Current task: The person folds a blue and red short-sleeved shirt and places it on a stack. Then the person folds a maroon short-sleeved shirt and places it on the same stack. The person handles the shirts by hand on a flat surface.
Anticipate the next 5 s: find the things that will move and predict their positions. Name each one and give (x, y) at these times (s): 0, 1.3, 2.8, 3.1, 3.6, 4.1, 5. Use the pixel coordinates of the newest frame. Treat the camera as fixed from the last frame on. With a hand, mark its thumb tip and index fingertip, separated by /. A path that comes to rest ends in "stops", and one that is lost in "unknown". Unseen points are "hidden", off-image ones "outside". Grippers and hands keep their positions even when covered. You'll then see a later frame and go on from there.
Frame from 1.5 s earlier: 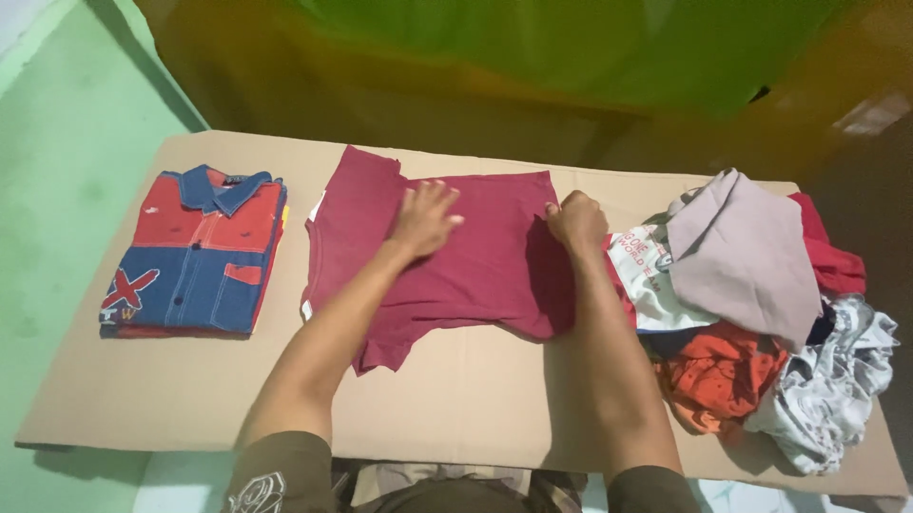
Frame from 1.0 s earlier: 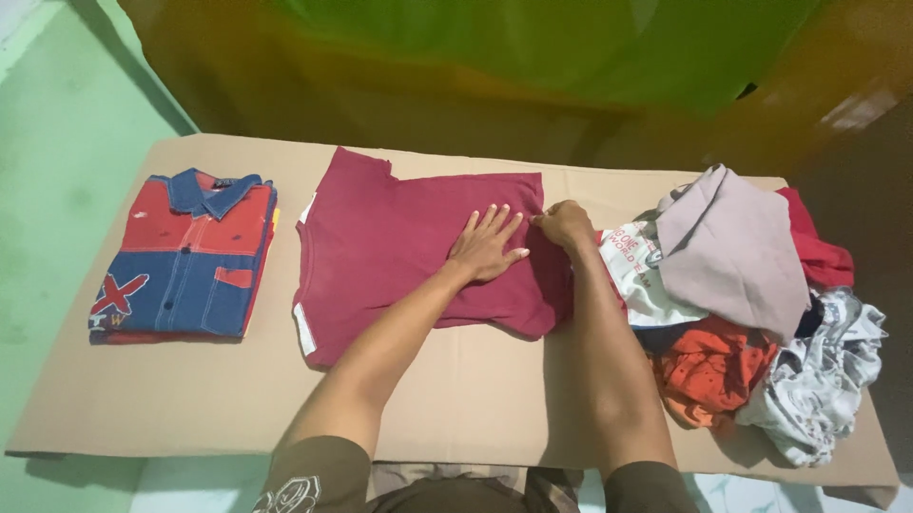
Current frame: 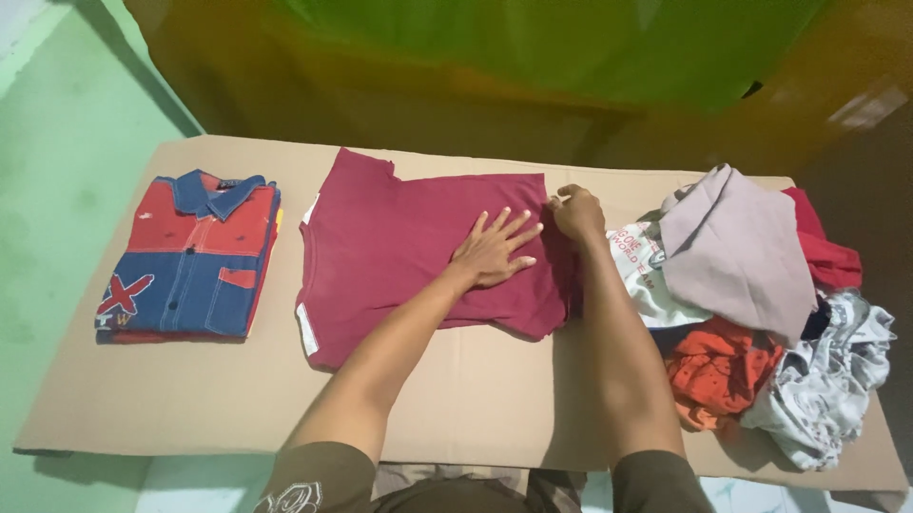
maroon short-sleeved shirt: (432, 256) (429, 255) (437, 261) (438, 262) (436, 261) (438, 261) (443, 276)
left hand: (536, 260)/(542, 227) (535, 260)/(529, 217) (441, 196)/(433, 185) (364, 179)/(348, 158) (345, 170)/(345, 158) (356, 168)/(351, 162) (352, 204)/(365, 202)
right hand: (551, 202)/(558, 194) (544, 177)/(539, 180) (518, 190)/(514, 174) (520, 190)/(519, 176) (521, 183)/(523, 182) (526, 184)/(526, 187) (547, 198)/(543, 203)

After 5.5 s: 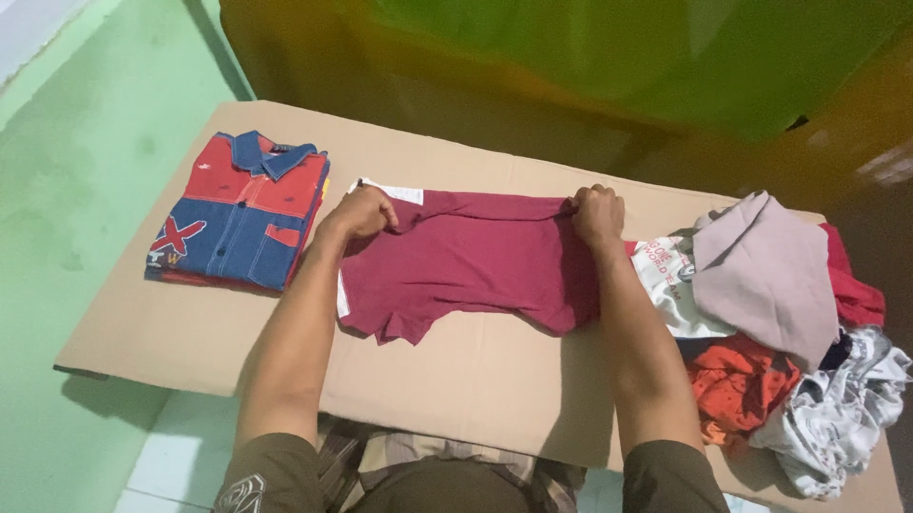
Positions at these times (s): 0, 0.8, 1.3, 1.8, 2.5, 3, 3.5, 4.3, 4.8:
left hand: (385, 223)/(399, 224) (369, 190)/(365, 177) (365, 185)/(366, 175) (356, 190)/(370, 183) (355, 195)/(368, 196) (406, 198)/(408, 194) (438, 219)/(421, 196) (470, 224)/(459, 201) (469, 225)/(459, 201)
right hand: (580, 204)/(577, 208) (547, 203)/(550, 196) (516, 210)/(520, 193) (400, 248)/(395, 228) (384, 244)/(384, 243) (442, 215)/(443, 203) (457, 215)/(475, 189) (569, 207)/(574, 200) (585, 206)/(588, 204)

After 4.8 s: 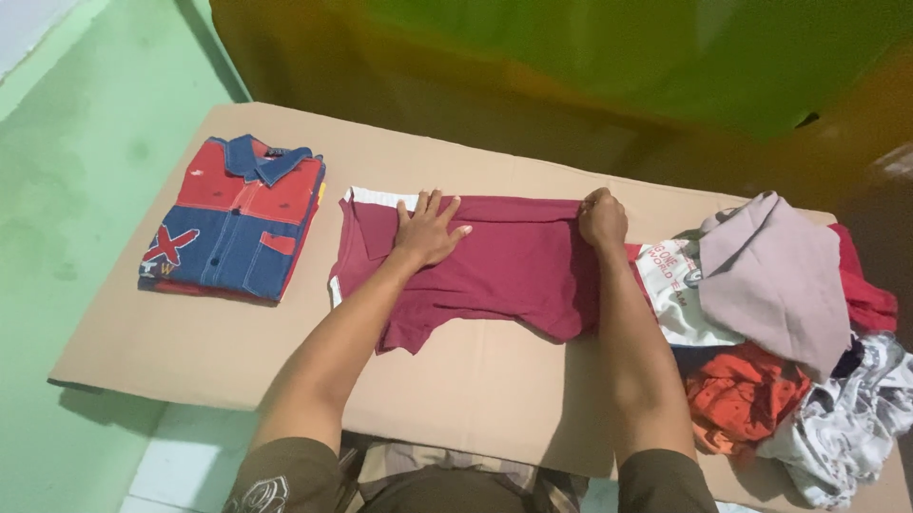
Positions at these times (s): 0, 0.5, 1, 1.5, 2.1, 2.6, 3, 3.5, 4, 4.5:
left hand: (468, 225)/(458, 200) (468, 227)/(459, 201) (473, 226)/(462, 200) (422, 209)/(410, 189) (420, 213)/(401, 190) (418, 213)/(402, 191) (405, 215)/(394, 192) (393, 222)/(384, 199) (390, 225)/(384, 201) (399, 236)/(400, 238)
right hand: (585, 203)/(588, 202) (564, 201)/(584, 177) (536, 208)/(559, 186) (465, 227)/(476, 195) (438, 240)/(449, 207) (439, 239)/(450, 207) (439, 241)/(449, 208) (439, 243)/(449, 210) (425, 265)/(428, 238) (386, 335)/(387, 322)

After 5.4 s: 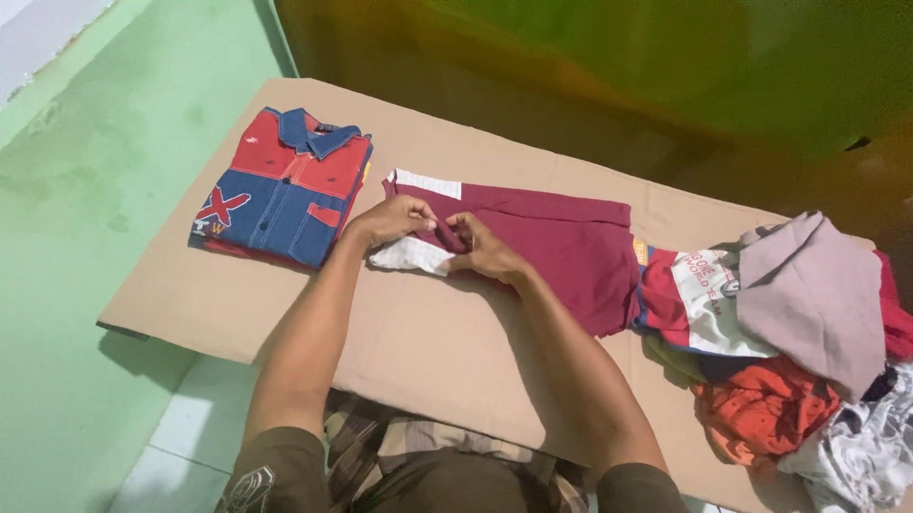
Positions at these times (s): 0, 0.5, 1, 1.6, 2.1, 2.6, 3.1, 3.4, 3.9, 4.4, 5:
left hand: (437, 225)/(440, 220) (431, 222)/(437, 217) (427, 193)/(434, 190) (478, 246)/(482, 238) (488, 238)/(475, 233) (489, 241)/(479, 234) (508, 242)/(502, 241) (510, 241)/(511, 237) (506, 231)/(504, 230) (501, 217)/(500, 215) (418, 200)/(399, 191)
right hand: (440, 265)/(448, 224) (461, 220)/(459, 229) (486, 256)/(480, 227) (490, 245)/(487, 229) (515, 263)/(511, 242) (582, 271)/(587, 261) (615, 270)/(613, 265) (620, 251)/(605, 246) (618, 261)/(623, 215) (615, 251)/(628, 221) (549, 235)/(558, 218)

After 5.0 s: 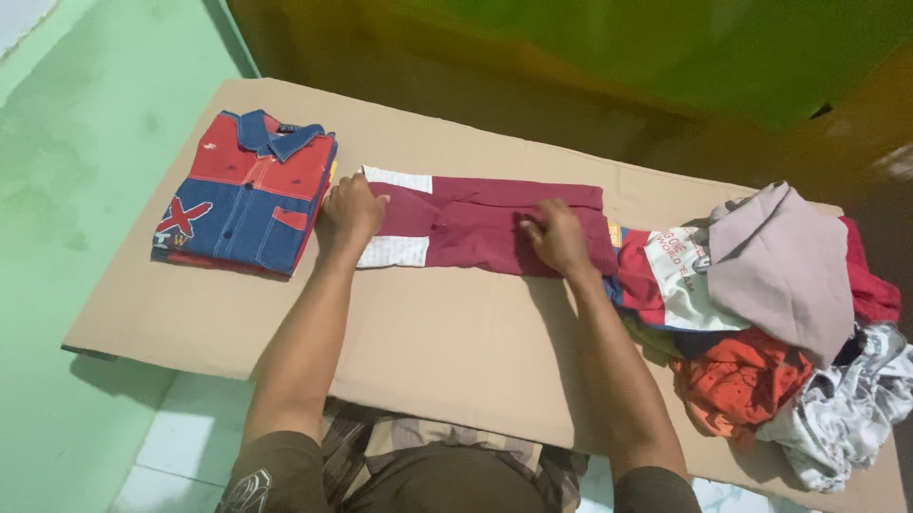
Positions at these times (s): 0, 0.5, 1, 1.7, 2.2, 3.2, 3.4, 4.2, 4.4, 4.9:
left hand: (387, 201)/(367, 193) (390, 197)/(386, 196) (380, 189)/(381, 192) (380, 206)/(370, 185) (381, 230)/(373, 192) (372, 236)/(380, 205) (374, 235)/(379, 208) (432, 226)/(407, 196) (442, 233)/(427, 197) (489, 272)/(484, 259)
right hand: (522, 227)/(530, 210) (460, 235)/(461, 219) (465, 227)/(464, 223) (443, 236)/(447, 221) (429, 269)/(430, 263) (412, 280)/(412, 273) (413, 272)/(412, 266) (441, 264)/(448, 215) (474, 241)/(481, 212) (528, 253)/(536, 248)

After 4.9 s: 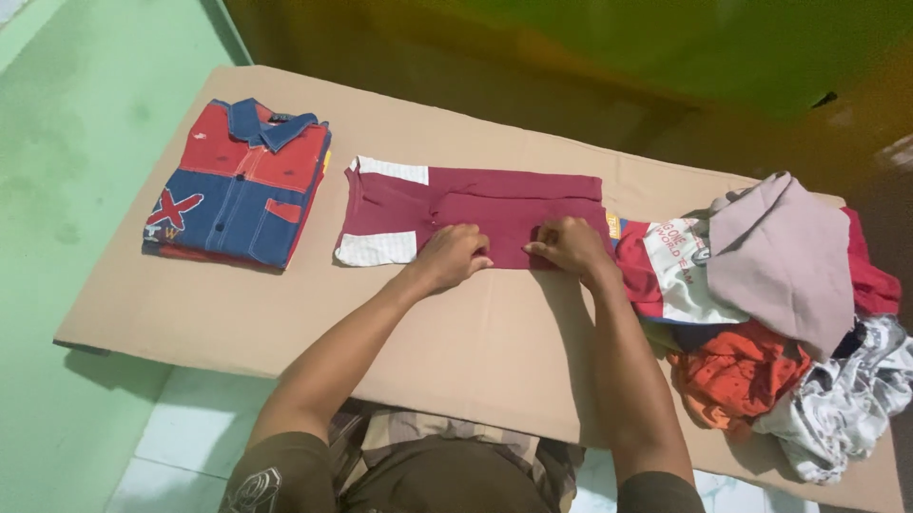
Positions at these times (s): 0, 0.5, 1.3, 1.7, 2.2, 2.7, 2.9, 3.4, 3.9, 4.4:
left hand: (489, 268)/(484, 255) (494, 254)/(494, 248) (508, 255)/(507, 219) (429, 200)/(417, 169) (426, 198)/(401, 177) (460, 212)/(441, 180) (503, 232)/(490, 196) (569, 227)/(574, 189) (571, 217)/(573, 187) (569, 216)/(572, 184)
right hand: (529, 249)/(537, 244) (553, 234)/(563, 225) (542, 219)/(566, 192) (495, 220)/(511, 183) (428, 240)/(434, 202) (527, 206)/(539, 195) (572, 214)/(593, 214) (587, 214)/(605, 218) (580, 197)/(600, 202) (583, 181)/(598, 189)

